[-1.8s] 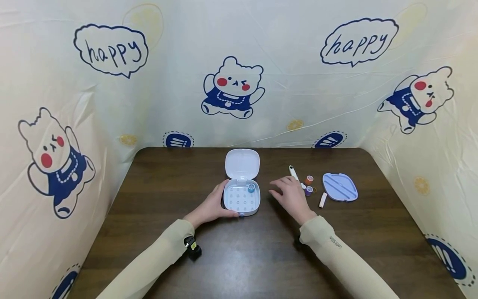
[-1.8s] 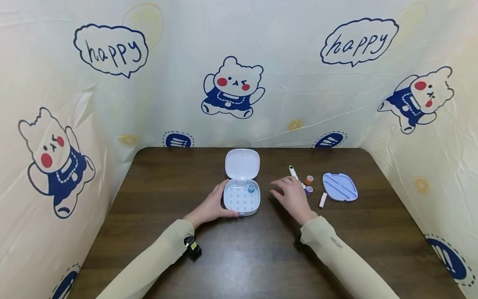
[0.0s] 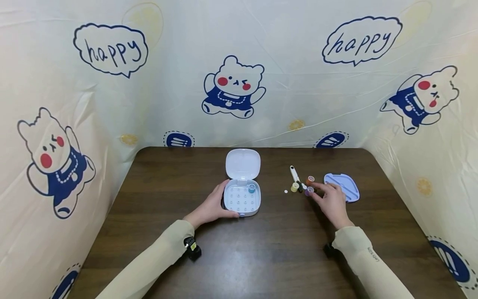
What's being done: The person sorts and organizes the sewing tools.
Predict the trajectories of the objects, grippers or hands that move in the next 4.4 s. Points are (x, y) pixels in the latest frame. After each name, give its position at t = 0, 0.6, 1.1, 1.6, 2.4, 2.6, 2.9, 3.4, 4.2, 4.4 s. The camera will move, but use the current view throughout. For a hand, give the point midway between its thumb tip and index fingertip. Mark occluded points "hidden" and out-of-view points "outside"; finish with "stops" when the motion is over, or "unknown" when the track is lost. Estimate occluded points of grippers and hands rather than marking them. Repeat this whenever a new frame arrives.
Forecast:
purple thread spool: (309, 191) (309, 190) (310, 190) (309, 189) (300, 188) (296, 188) (291, 188) (282, 188) (269, 187) (266, 188)
right hand: (304, 189) (305, 191) (306, 190) (305, 189) (295, 189) (292, 189) (286, 189) (277, 188) (263, 188) (260, 188)

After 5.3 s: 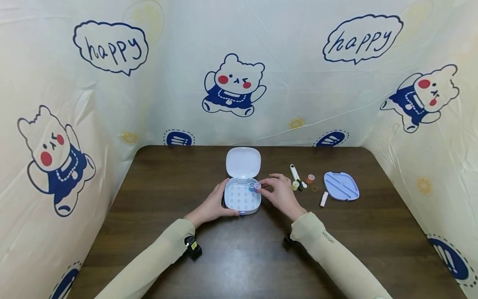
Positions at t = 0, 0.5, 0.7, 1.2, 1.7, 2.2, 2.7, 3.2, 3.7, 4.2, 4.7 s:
purple thread spool: (257, 188) (255, 190) (253, 190) (248, 189) stops
right hand: (251, 189) (249, 191) (248, 192) (242, 189) (240, 187) (239, 186) (240, 186) (240, 186) (244, 185) (253, 185) (268, 185)

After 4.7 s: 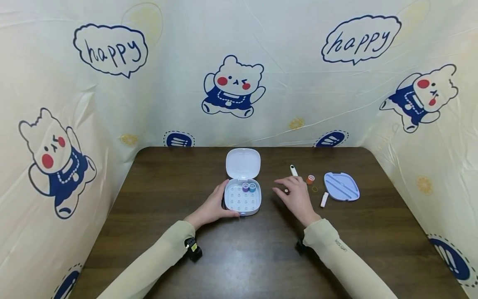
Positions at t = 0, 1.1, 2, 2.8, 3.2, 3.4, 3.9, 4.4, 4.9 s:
yellow thread spool: (295, 186) (295, 186) (294, 186) (292, 187) (288, 186) (286, 186) (279, 184) (271, 183) (262, 184)
right hand: (267, 186) (291, 186) (289, 186) (287, 186) (283, 186) (280, 185) (274, 184) (265, 183) (256, 183)

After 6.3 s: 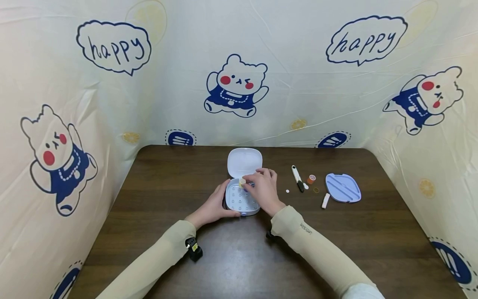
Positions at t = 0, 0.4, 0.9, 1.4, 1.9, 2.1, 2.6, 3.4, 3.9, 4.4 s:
right hand: (235, 183) (233, 184) (233, 184) (233, 185) (233, 186) (233, 186) (235, 186) (249, 185) (264, 185) (286, 184)

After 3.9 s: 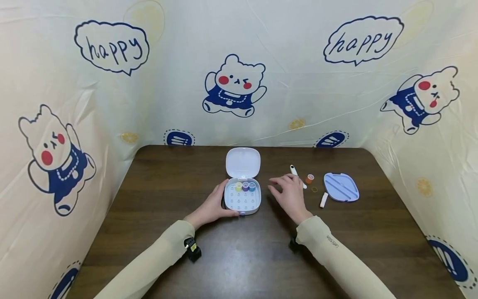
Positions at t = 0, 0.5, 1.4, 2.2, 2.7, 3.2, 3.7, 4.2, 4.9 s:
orange thread spool: (309, 179) (309, 179) (309, 179) (309, 179) (308, 178) (307, 179) (308, 180) (306, 181) (294, 186)
right hand: (263, 184) (284, 183) (304, 180) (305, 177) (302, 177) (301, 178) (302, 179) (300, 181) (288, 186)

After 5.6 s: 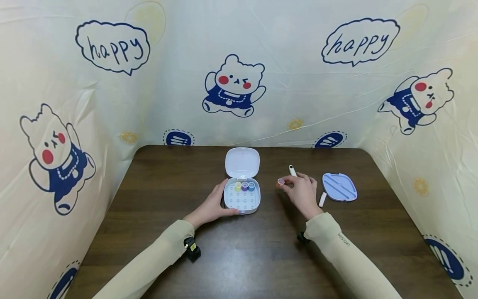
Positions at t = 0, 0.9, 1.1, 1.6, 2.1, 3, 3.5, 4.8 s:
orange thread spool: (280, 184) (260, 183) (256, 183) (248, 183) (240, 182) (231, 184) stops
right hand: (274, 183) (253, 183) (249, 183) (240, 183) (232, 182) (224, 183) (224, 185) (228, 183)

